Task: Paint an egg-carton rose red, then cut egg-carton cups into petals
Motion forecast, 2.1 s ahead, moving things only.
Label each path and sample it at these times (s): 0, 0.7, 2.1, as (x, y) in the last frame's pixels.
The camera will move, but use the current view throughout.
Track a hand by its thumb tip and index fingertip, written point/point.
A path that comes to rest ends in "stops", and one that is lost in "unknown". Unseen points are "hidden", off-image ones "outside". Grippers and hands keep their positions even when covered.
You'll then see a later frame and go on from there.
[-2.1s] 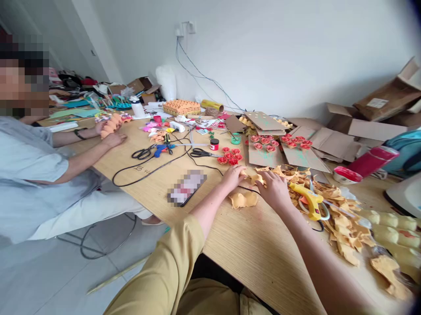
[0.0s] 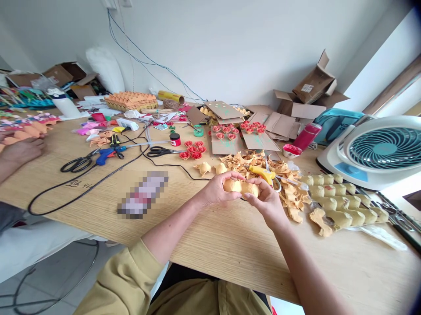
orange egg-carton cup: (232, 186) (234, 189) (194, 168)
orange egg-carton cup: (250, 190) (253, 194) (222, 207)
left hand: (240, 196)/(244, 181) (241, 199)/(248, 178) (195, 164)/(194, 165)
right hand: (245, 193)/(248, 184) (253, 198)/(251, 186) (220, 205)/(218, 200)

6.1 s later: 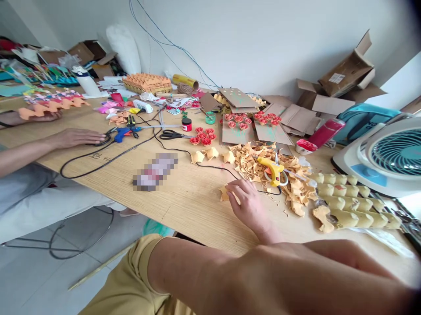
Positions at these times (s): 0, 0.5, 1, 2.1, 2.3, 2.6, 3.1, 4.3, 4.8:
orange egg-carton cup: (225, 193) (225, 195) hidden (226, 189) (227, 189) (228, 190) (225, 193) (232, 190) (237, 186)

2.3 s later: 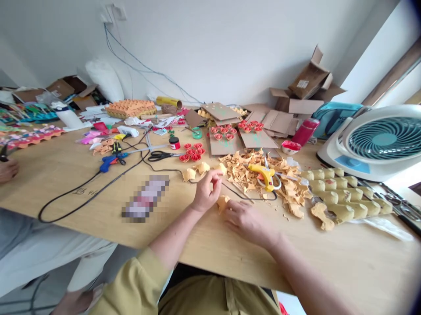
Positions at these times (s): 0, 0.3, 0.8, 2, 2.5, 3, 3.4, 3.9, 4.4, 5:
orange egg-carton cup: (223, 204) (224, 205) (222, 209) (227, 205) (232, 200) (245, 187) (243, 186) (242, 188) (243, 182) (224, 174)
orange egg-carton cup: (222, 169) (222, 169) (222, 169) (221, 167) (221, 176) (219, 182) (219, 182) (218, 179) (215, 178) (214, 176)
left hand: (219, 180)/(223, 175) (212, 173)/(214, 168) (219, 178)/(223, 174) (223, 170)/(221, 161) (223, 180)/(222, 173) (221, 185)/(221, 179) (222, 187)/(222, 179) (220, 184)/(219, 176) (218, 183)/(216, 175) (214, 181)/(213, 175)
right hand: (226, 220)/(226, 220) (235, 204)/(232, 203) (226, 214)/(217, 205) (225, 212)/(223, 197) (229, 208)/(226, 193) (243, 192)/(243, 179) (243, 192)/(242, 179) (242, 194)/(241, 182) (240, 187)/(242, 177) (228, 178)/(222, 170)

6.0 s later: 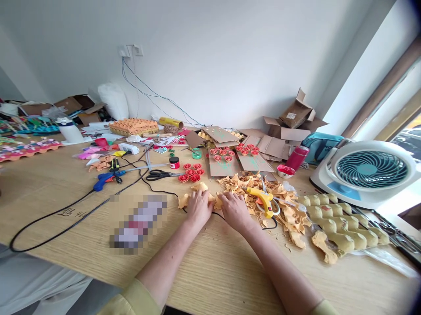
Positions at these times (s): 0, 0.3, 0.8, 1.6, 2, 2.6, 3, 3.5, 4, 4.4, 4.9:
left hand: (210, 202)/(209, 193) (210, 201)/(208, 193) (210, 197)/(209, 188) (211, 196)/(211, 187) (212, 198)/(214, 190) (212, 200)/(216, 192) (215, 200)/(218, 193) (220, 203)/(226, 198) (224, 206)/(231, 204) (225, 206)/(231, 205) (229, 208)/(235, 207)

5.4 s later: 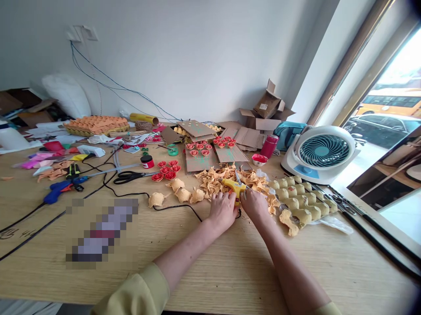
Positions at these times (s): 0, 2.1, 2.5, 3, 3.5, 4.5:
left hand: (237, 206)/(235, 199) (238, 207)/(240, 196) (239, 208)/(239, 199) (239, 209)/(240, 196) (239, 210)/(238, 194) (220, 207)/(224, 207)

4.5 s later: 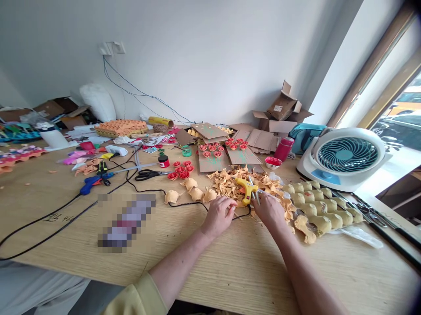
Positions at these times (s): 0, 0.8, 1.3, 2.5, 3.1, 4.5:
yellow hot glue gun: (248, 188) (248, 188) (248, 188) (250, 189) (256, 183) (243, 179)
left hand: (232, 208)/(236, 208) (234, 211)/(239, 212) (236, 212)/(241, 214) (253, 204)/(249, 195) (250, 201)/(247, 195) (245, 191)/(239, 190)
right hand: (253, 199)/(260, 202) (253, 199)/(260, 203) (253, 199)/(260, 202) (255, 199)/(261, 204) (256, 199)/(262, 202) (267, 204)/(269, 211)

